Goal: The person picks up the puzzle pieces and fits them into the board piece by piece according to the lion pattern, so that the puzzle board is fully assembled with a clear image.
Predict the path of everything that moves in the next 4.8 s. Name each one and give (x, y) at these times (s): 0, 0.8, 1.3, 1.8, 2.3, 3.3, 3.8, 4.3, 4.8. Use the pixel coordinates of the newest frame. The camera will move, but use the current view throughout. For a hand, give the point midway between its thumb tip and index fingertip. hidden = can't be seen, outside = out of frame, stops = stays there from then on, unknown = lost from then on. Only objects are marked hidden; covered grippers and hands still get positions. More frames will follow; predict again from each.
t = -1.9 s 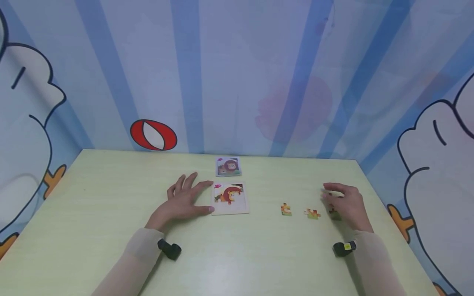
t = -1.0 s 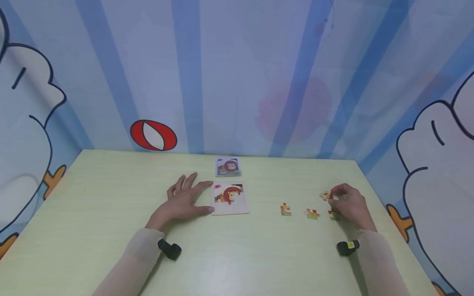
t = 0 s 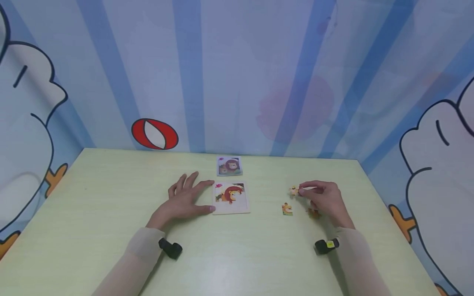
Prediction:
yellow lion-face puzzle piece: (295, 192) (263, 195) (251, 194) (238, 195) stops
right hand: (294, 186) (265, 189) (253, 188) (242, 189) (241, 190) (249, 185) (271, 185) (282, 196) (282, 204)

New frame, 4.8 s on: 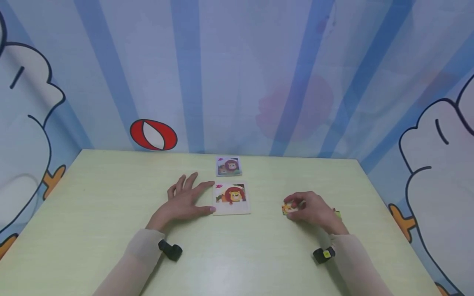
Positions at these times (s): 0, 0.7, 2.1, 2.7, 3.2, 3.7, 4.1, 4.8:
orange lion-cub puzzle piece: (288, 208) (278, 203) (226, 200) (221, 204) stops
right hand: (282, 204) (273, 195) (227, 193) (222, 197) (223, 196) (230, 190) (249, 191) (280, 204)

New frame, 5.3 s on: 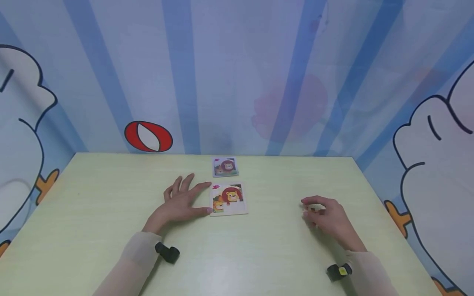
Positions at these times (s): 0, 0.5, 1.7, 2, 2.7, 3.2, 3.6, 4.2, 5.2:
orange and green puzzle piece: hidden (311, 213) (268, 204) (257, 203) (232, 206) stops
right hand: (297, 203) (305, 208) (268, 198) (258, 197) (234, 197) (230, 198) (230, 199) (233, 199) (268, 195)

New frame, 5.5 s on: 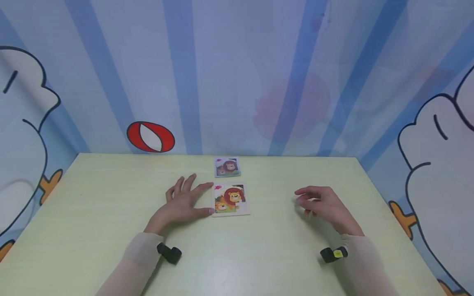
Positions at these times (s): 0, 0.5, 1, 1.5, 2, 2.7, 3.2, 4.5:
green corner puzzle piece with red tip: (336, 213) (336, 213) (336, 213) (336, 211) (319, 207) (279, 201) (255, 203) (242, 206)
right hand: (291, 194) (313, 198) (326, 202) (326, 206) (313, 199) (276, 194) (254, 194) (242, 198)

